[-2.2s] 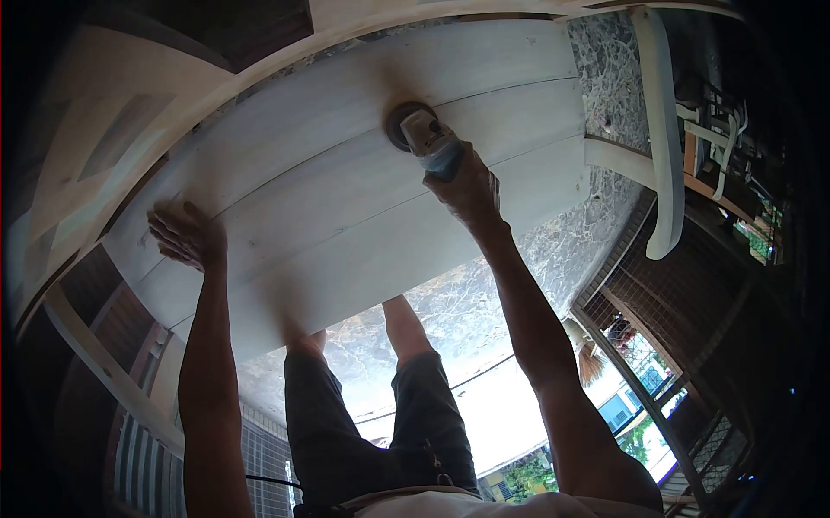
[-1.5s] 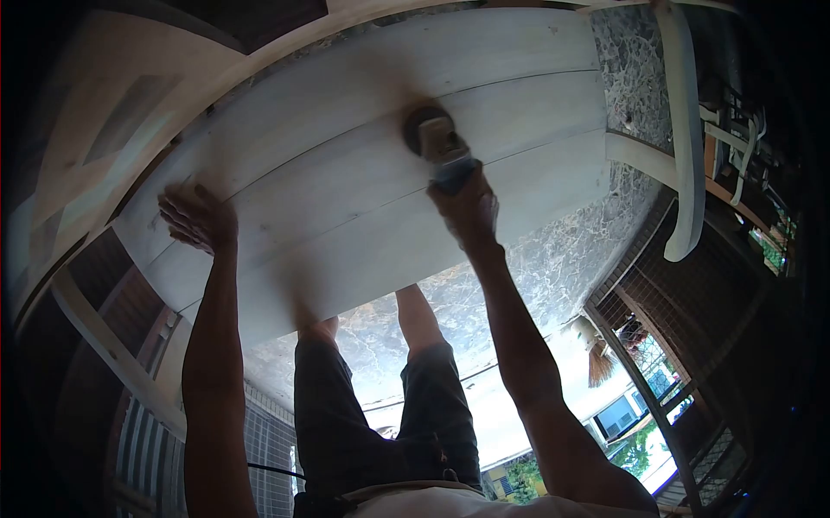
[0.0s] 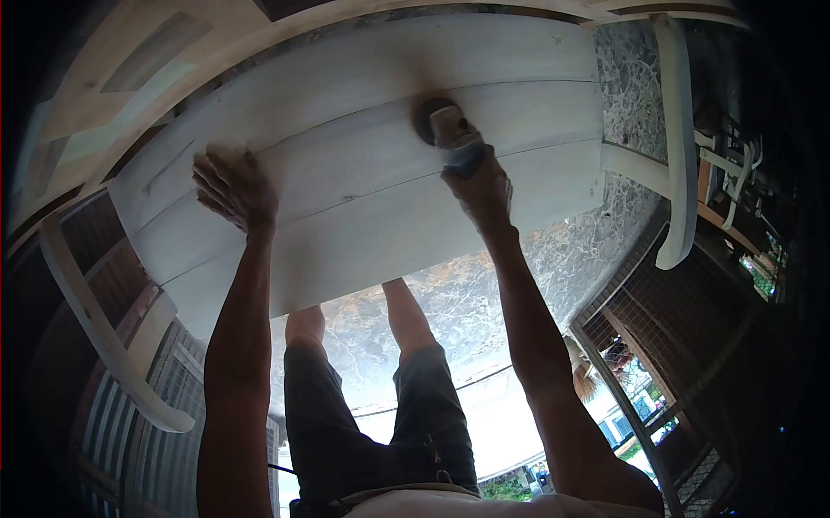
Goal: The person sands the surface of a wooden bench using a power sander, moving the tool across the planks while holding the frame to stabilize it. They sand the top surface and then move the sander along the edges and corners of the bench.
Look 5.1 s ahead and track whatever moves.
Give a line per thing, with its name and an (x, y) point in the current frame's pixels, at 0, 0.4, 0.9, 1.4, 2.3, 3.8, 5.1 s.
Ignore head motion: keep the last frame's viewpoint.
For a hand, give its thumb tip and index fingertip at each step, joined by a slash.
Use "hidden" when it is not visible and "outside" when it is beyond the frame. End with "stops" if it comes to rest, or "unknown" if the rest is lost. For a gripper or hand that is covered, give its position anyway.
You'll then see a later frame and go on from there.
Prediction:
blue and silver corded disc sander: (458, 144) (373, 170) (521, 135) (404, 202) (380, 221) (431, 204) (403, 204)
left hand: (250, 151)/(205, 151) (252, 151)/(208, 150) (252, 150)/(207, 151) (256, 196)/(215, 186) (261, 250)/(223, 243) (268, 191)/(224, 194) (270, 190)/(225, 193)
right hand: (441, 175)/(469, 154) (385, 196)/(404, 159) (496, 153)/(519, 150) (402, 228)/(424, 198) (382, 246)/(399, 217) (431, 230)/(451, 199) (406, 228)/(427, 199)

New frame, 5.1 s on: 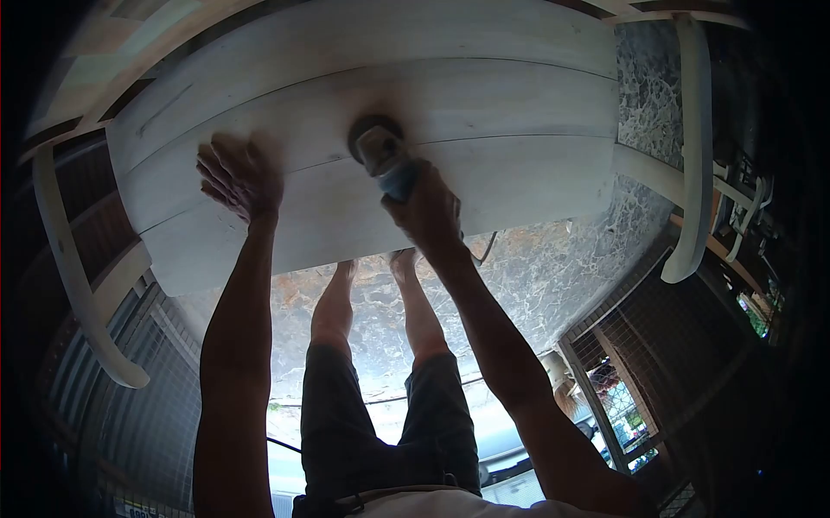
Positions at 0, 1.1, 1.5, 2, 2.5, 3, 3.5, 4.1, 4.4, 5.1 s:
blue and silver corded disc sander: (393, 170) (495, 150) (367, 157) (521, 138) (336, 145) (353, 133) (389, 174) (399, 298) (323, 339) (380, 281)
left hand: (255, 141)/(211, 140) (254, 139)/(210, 139) (252, 141)/(210, 140) (254, 140)/(210, 139) (250, 146)/(209, 144) (200, 235)/(171, 233) (204, 231)/(175, 229) (356, 347)/(356, 332) (348, 339)/(351, 332) (413, 293)/(402, 290)
right hand: (393, 196)/(419, 167) (471, 171)/(502, 162) (371, 190)/(394, 153) (500, 157)/(529, 149) (338, 177)/(367, 144) (338, 170)/(374, 147) (371, 205)/(406, 184) (391, 328)/(411, 302) (347, 367)/(355, 343) (397, 312)/(408, 293)

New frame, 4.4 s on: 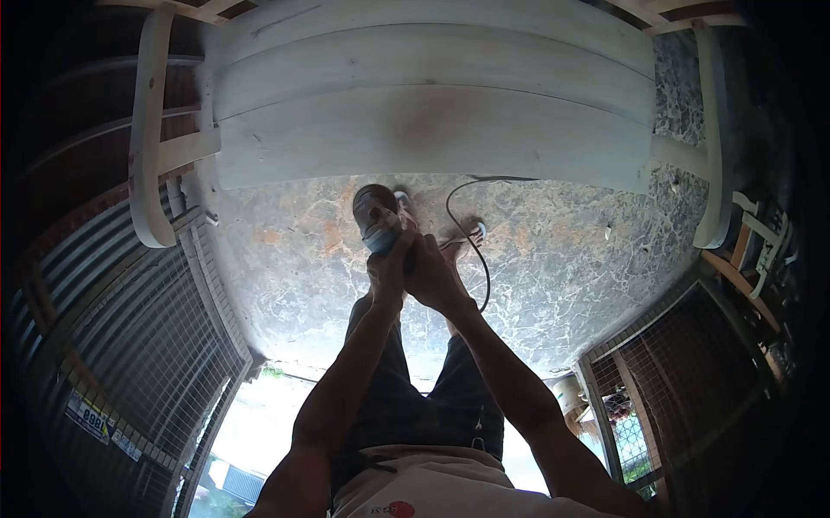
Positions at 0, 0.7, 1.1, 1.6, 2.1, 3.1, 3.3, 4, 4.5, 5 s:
blue and silver corded disc sander: (380, 232) (444, 195) (557, 195) (377, 182) (510, 199) (621, 204) (571, 192) (480, 176) (588, 191) (527, 170)
left hand: (405, 233)/(406, 237) (474, 208)/(461, 212) (567, 219)/(547, 211) (408, 189)/(407, 201) (534, 212)/(522, 219) (628, 227)/(611, 216) (588, 215)/(567, 208) (508, 184)/(500, 191) (608, 209)/(590, 208) (549, 189)/(529, 188)
right hand: (397, 263)/(410, 242) (453, 229)/(466, 216) (534, 223)/(549, 211) (396, 214)/(410, 200) (514, 229)/(526, 218) (596, 223)/(607, 215) (559, 223)/(571, 211) (489, 204)/(504, 194) (585, 225)/(594, 211) (520, 206)/(535, 191)

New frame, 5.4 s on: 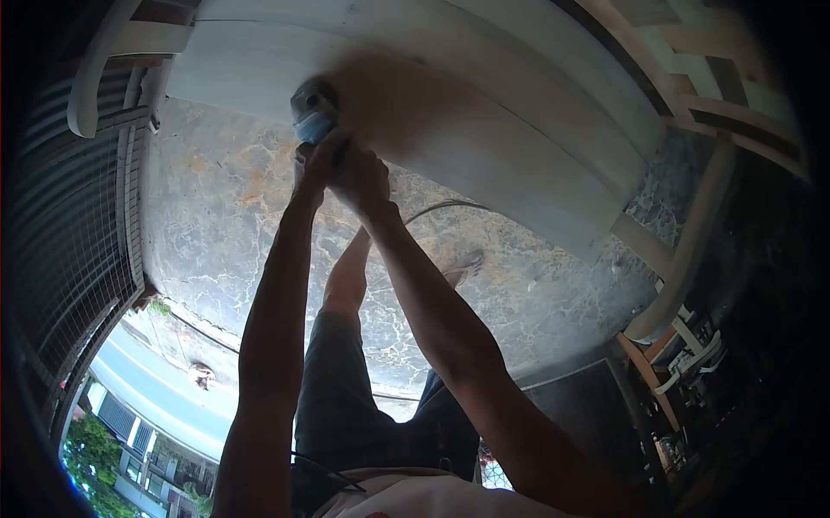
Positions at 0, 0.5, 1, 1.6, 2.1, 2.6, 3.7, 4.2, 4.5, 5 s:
blue and silver corded disc sander: (313, 120) (463, 174) (527, 214) (431, 168) (537, 216) (328, 96) (335, 86) (421, 125) (503, 181) (419, 142)
left hand: (343, 129)/(345, 143) (494, 199)/(477, 203) (531, 243)/(510, 226) (458, 188)/(444, 195) (538, 244)/(519, 226) (364, 109)/(362, 125) (368, 102)/(360, 116) (449, 147)/(434, 158) (526, 211)/(504, 207) (454, 161)/(439, 171)
right hand: (319, 153)/(349, 145) (463, 209)/(479, 204) (488, 240)/(511, 232) (426, 204)/(449, 198) (495, 240)/(520, 232) (334, 132)/(364, 129) (332, 126)/(360, 126) (415, 163)/(438, 158) (487, 217)/(504, 211) (429, 185)/(445, 181)

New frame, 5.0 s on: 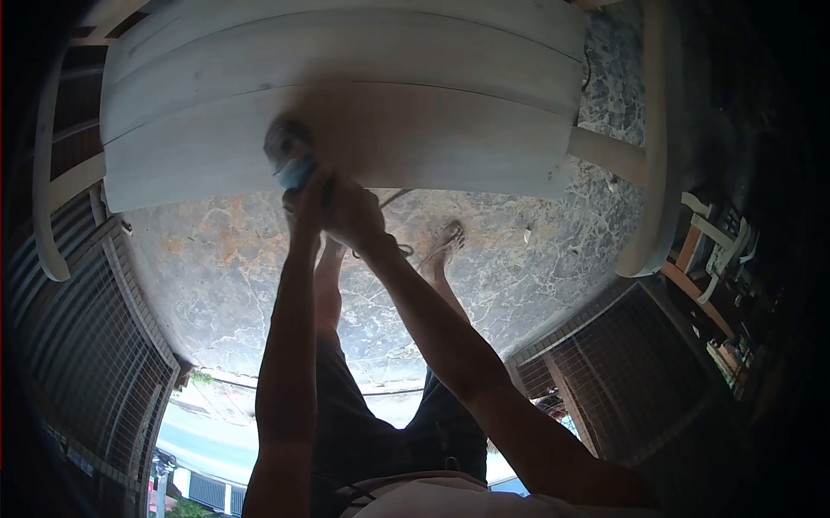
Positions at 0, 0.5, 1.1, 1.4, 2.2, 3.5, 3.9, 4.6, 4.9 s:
blue and silver corded disc sander: (293, 163) (482, 179) (261, 167) (388, 153) (233, 162) (422, 172) (472, 178) (548, 165) (556, 150)
left hand: (331, 164)/(330, 178) (503, 205)/(477, 195) (300, 170)/(305, 184) (409, 174)/(391, 174) (260, 164)/(266, 177) (447, 194)/(428, 196) (474, 213)/(449, 202) (477, 39)/outside (464, 39)/outside
right hand: (319, 199)/(339, 184) (463, 217)/(481, 205) (279, 199)/(307, 182) (374, 199)/(398, 182) (237, 198)/(265, 179) (412, 210)/(430, 199) (454, 207)/(489, 188) (531, 181)/(546, 181) (541, 165)/(556, 167)

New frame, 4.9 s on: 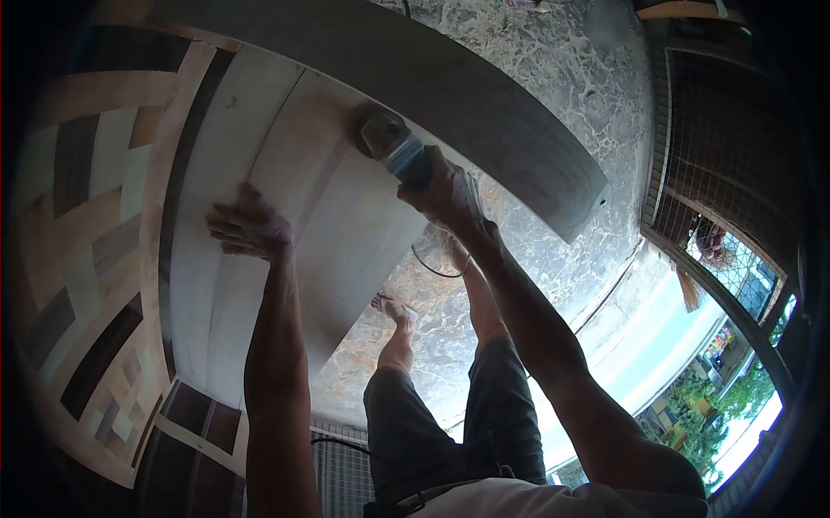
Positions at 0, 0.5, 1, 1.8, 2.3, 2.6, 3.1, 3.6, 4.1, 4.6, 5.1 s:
blue and silver corded disc sander: (401, 153) (397, 152) (423, 163) (458, 174) (470, 160) (481, 163) (486, 183) (487, 162) (421, 233) (479, 166) (491, 176)
right hand: (405, 189)/(423, 159) (397, 190)/(417, 162) (425, 203)/(444, 175) (468, 207)/(479, 170) (493, 189)/(500, 155) (490, 200)/(496, 168) (483, 219)/(496, 190) (485, 198)/(498, 173) (443, 249)/(445, 215) (473, 206)/(486, 181) (485, 211)/(499, 188)

